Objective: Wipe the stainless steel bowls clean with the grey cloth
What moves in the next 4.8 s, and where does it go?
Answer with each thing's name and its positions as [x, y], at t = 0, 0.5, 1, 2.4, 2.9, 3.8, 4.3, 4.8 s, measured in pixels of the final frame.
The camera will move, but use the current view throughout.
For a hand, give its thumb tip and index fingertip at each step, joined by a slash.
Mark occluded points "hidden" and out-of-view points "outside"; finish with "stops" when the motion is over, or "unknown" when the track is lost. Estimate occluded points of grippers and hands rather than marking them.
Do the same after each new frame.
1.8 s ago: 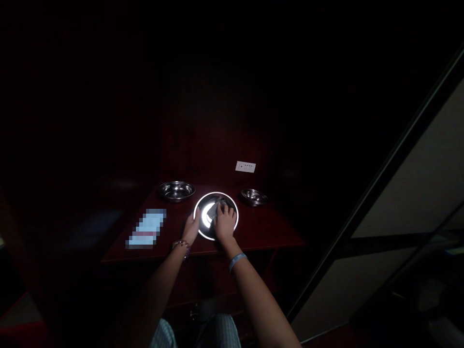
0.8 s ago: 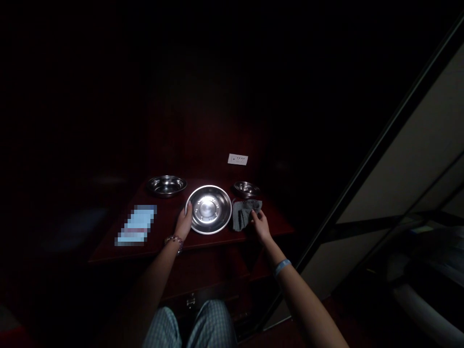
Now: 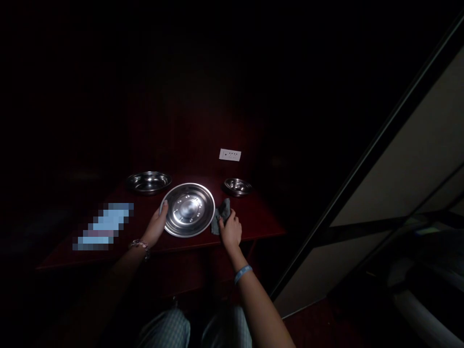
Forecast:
grey cloth: [221, 216] [220, 218] [214, 220] [213, 223] [216, 225] [198, 198] [191, 205] [179, 217]
left hand: [166, 202]/[171, 200] [164, 203]/[169, 202] [166, 202]/[171, 201] [167, 201]/[174, 203] [169, 200]/[177, 202] [172, 200]/[180, 201] [171, 198]/[181, 201] unknown
right hand: [222, 217]/[230, 210] [225, 218]/[225, 214] [219, 223]/[219, 220] [212, 232]/[214, 221] [214, 231]/[217, 222] [203, 198]/[209, 187] [192, 215]/[190, 204] [174, 221]/[172, 217]

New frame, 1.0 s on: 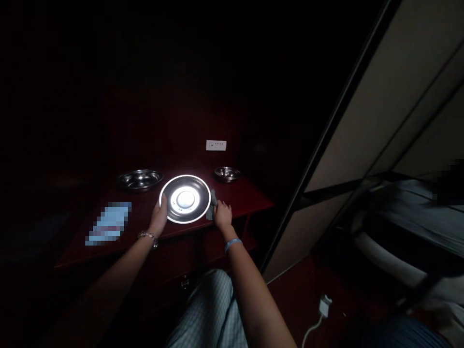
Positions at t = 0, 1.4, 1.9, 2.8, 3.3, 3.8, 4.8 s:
grey cloth: [212, 205] [211, 207] [214, 208] [195, 186] [189, 194] [180, 205] [178, 205]
left hand: [165, 194]/[169, 194] [166, 193]/[171, 195] [168, 193]/[174, 194] [171, 192]/[178, 193] [170, 190]/[178, 193] unknown
right hand: [217, 206]/[216, 204] [212, 214]/[211, 205] [213, 213]/[214, 206] [200, 185]/[203, 176] [191, 202]/[188, 194] [176, 209]/[174, 207] [174, 215]/[171, 204]

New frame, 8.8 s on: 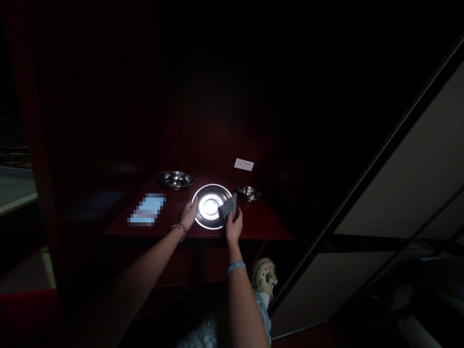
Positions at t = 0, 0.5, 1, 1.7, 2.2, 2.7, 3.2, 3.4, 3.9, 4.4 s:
grey cloth: [228, 207] [227, 209] [264, 210] [243, 219] [241, 219] [239, 220] [239, 220] [239, 222] stops
right hand: [231, 212]/[237, 207] [223, 217]/[236, 204] [252, 215]/[261, 208] [237, 221]/[238, 215] [240, 224]/[243, 217] [246, 221]/[245, 217] [246, 222]/[244, 224] [251, 222]/[251, 220] [256, 226]/[257, 228] [254, 222]/[254, 224]

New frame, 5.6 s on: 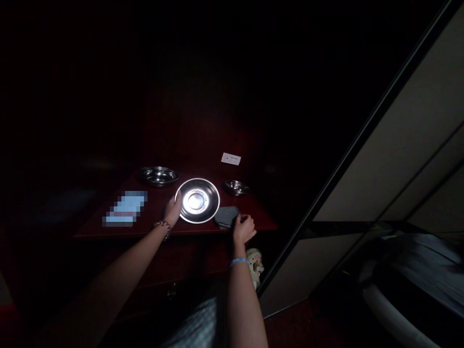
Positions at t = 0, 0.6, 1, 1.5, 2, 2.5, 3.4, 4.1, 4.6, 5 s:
right hand: [241, 216]/[242, 216] [241, 220]/[236, 213] [243, 224]/[237, 218] [232, 228]/[227, 222] [230, 220]/[227, 220] [223, 219]/[222, 218] [237, 218]/[235, 214] [232, 222]/[231, 225] [224, 234]/[219, 228] [221, 227]/[218, 221]

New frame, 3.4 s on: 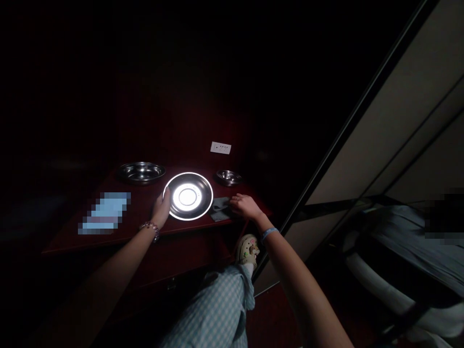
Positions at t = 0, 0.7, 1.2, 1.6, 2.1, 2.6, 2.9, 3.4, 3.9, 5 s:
grey cloth: [222, 208] [220, 209] [221, 210] [222, 209] [222, 210] [221, 209] [221, 209] [220, 214] [217, 190] [207, 202]
right hand: [230, 209]/[227, 205] [225, 214]/[225, 217] [218, 227]/[213, 221] [214, 220]/[211, 215] [208, 222]/[207, 216] [219, 212]/[216, 206] [206, 221]/[205, 210] [215, 228]/[215, 212] [222, 201]/[217, 187] [194, 215]/[192, 206]

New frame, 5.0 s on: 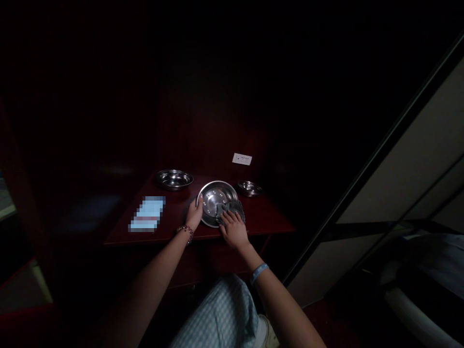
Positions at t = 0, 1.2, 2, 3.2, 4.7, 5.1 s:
grey cloth: [232, 211] [230, 204] [234, 201] [228, 209] stops
left hand: [202, 194]/[206, 197] [206, 204]/[206, 195] stops
right hand: [219, 223]/[217, 214] [220, 214]/[217, 207] [225, 209]/[226, 199] [217, 214]/[220, 217] stops

